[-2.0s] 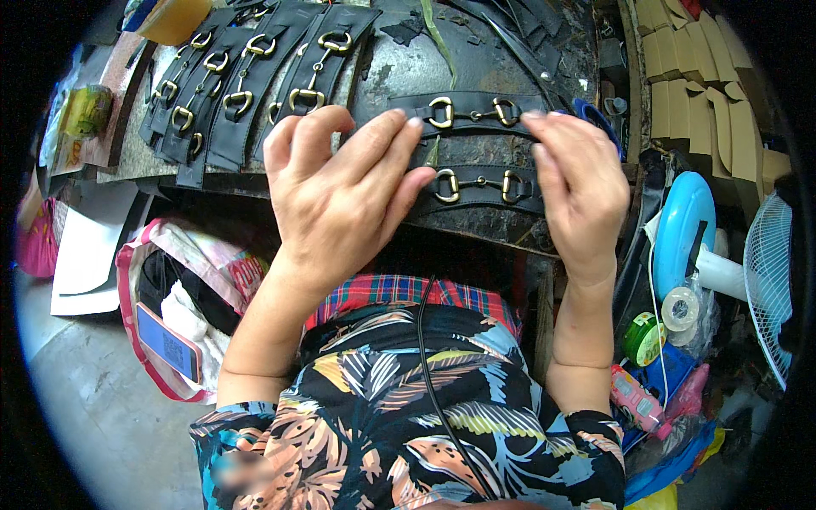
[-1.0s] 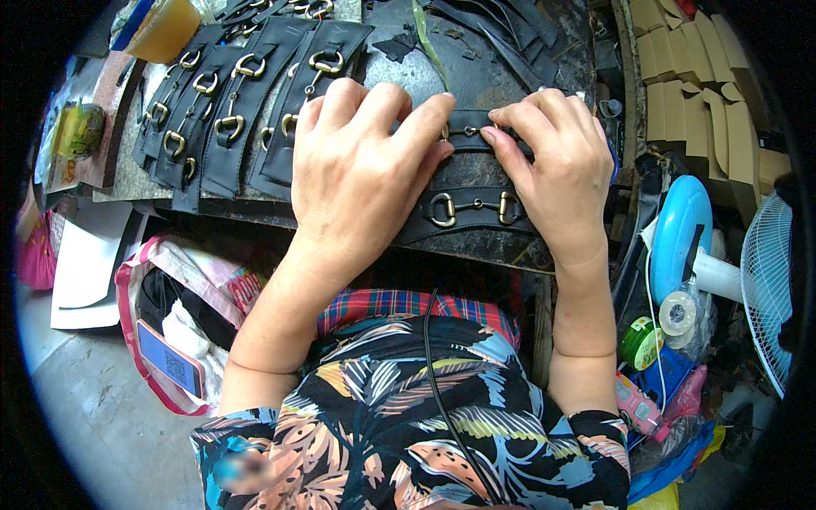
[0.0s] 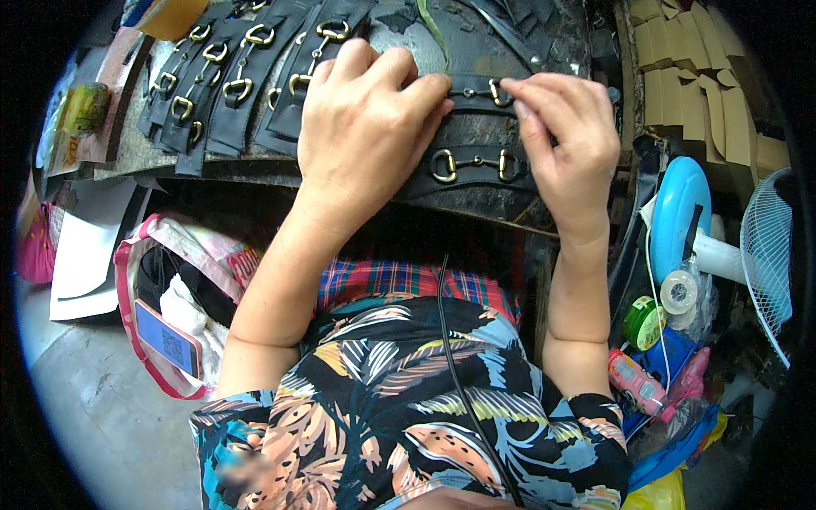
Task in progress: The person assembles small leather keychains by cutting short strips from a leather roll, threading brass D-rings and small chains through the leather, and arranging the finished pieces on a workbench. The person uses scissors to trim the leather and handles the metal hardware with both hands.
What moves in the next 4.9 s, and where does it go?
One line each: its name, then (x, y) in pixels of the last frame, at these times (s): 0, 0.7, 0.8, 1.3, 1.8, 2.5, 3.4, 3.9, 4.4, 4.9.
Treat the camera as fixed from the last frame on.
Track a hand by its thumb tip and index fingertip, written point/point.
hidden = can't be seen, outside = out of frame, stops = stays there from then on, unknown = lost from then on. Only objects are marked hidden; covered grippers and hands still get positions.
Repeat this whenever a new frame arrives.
left hand: (441, 106)/(433, 92) (442, 104)/(434, 87) (439, 98)/(439, 80) (442, 179)/(440, 150) (407, 119)/(413, 97) (410, 116)/(408, 97) (435, 187)/(435, 152) (433, 182)/(433, 154) (430, 196)/(436, 154) (435, 175)/(452, 136)
right hand: (522, 103)/(514, 87) (511, 165)/(493, 144) (495, 180)/(476, 159) (468, 140)/(481, 99) (513, 118)/(511, 92) (506, 113)/(507, 95) (489, 172)/(484, 152) (470, 153)/(491, 106) (485, 200)/(480, 168) (521, 169)/(542, 141)

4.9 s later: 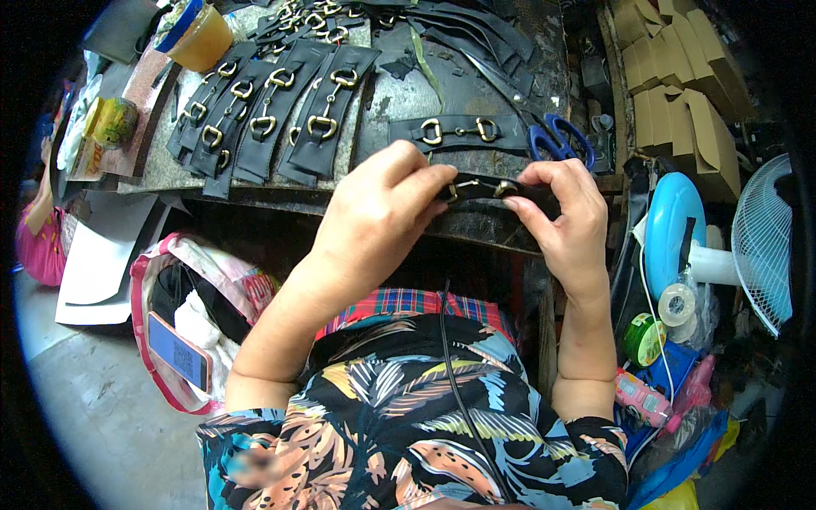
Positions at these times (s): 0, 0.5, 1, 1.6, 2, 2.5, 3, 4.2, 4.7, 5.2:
black leather strap with brass horsebit: (459, 130) (465, 126) (479, 163) (403, 172) (356, 160) (319, 128) (410, 106) (390, 68) (387, 79) (387, 79)
black leather strap with brass horsebit: (476, 186) (465, 143) (481, 169) (398, 185) (354, 171) (320, 137) (425, 119) (405, 71) (398, 82) (398, 82)
blue-handled scissors: (533, 120) (533, 120) (533, 120) (533, 120) (533, 120) (533, 120) (533, 120) (540, 133) (533, 27) (543, 28)
stack of plain black leather strips: (478, 48) (478, 48) (478, 48) (478, 48) (478, 48) (478, 48) (478, 48) (478, 48) (478, 48) (459, 28)
left hand: (433, 205)/(445, 170) (439, 160)/(447, 109) (451, 185)/(458, 159) (385, 200)/(385, 179) (340, 186)/(338, 166) (309, 159)/(297, 142) (408, 155)/(403, 138) (416, 134)/(407, 99) stops
right hand: (509, 197)/(526, 170) (492, 154)/(495, 110) (490, 187)/(494, 152) (419, 89)/(406, 64) (455, 149)/(450, 135) (467, 110)/(461, 104) (447, 177)/(431, 132) (546, 169)/(536, 123) (525, 21)/(530, 6) (483, 58)/(489, 35)

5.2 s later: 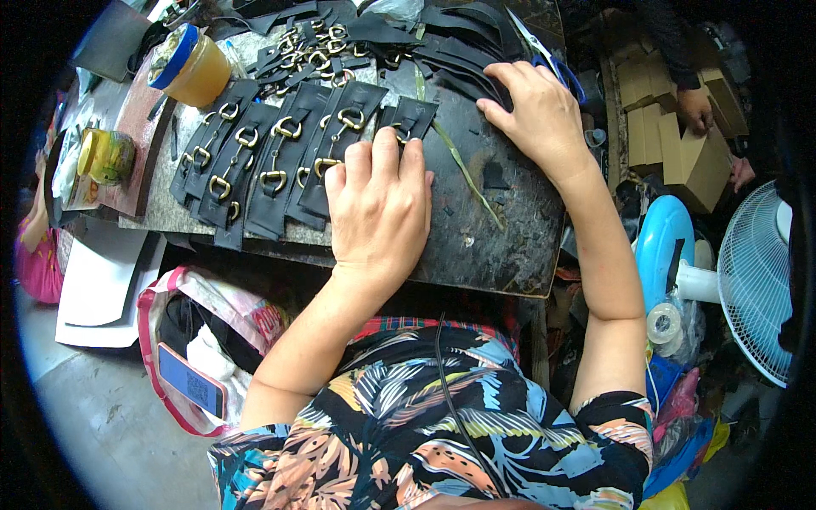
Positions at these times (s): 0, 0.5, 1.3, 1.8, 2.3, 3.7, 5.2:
stack of plain black leather strips: (465, 71) (534, 119) (504, 231) (503, 229) (499, 225) (489, 168) (501, 159)
left hand: (422, 178)/(411, 149) (415, 164)/(410, 138) (459, 247)/(483, 221) (461, 249)/(480, 223) (447, 216)/(465, 181) (429, 175)/(438, 158) (461, 123)/(479, 104)
right hand: (485, 96)/(492, 71) (573, 143)/(563, 115) (495, 154)/(492, 137) (514, 151)/(514, 131) (560, 198)/(558, 180) (535, 190)/(541, 152) (563, 206)/(566, 188)

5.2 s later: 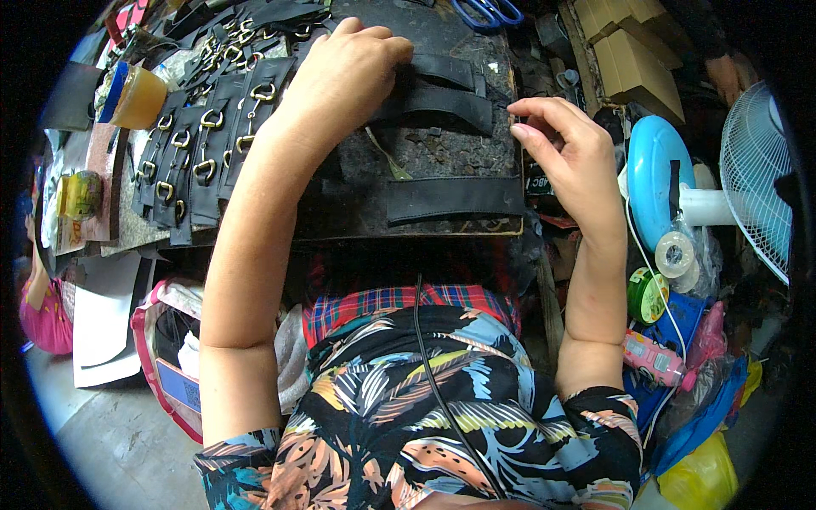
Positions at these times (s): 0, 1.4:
plain black leather strips: (455, 198) (429, 164)
left hand: (388, 72)/(401, 48) (428, 205)/(422, 167)
right hand: (518, 129)/(518, 110) (463, 162)/(463, 142)

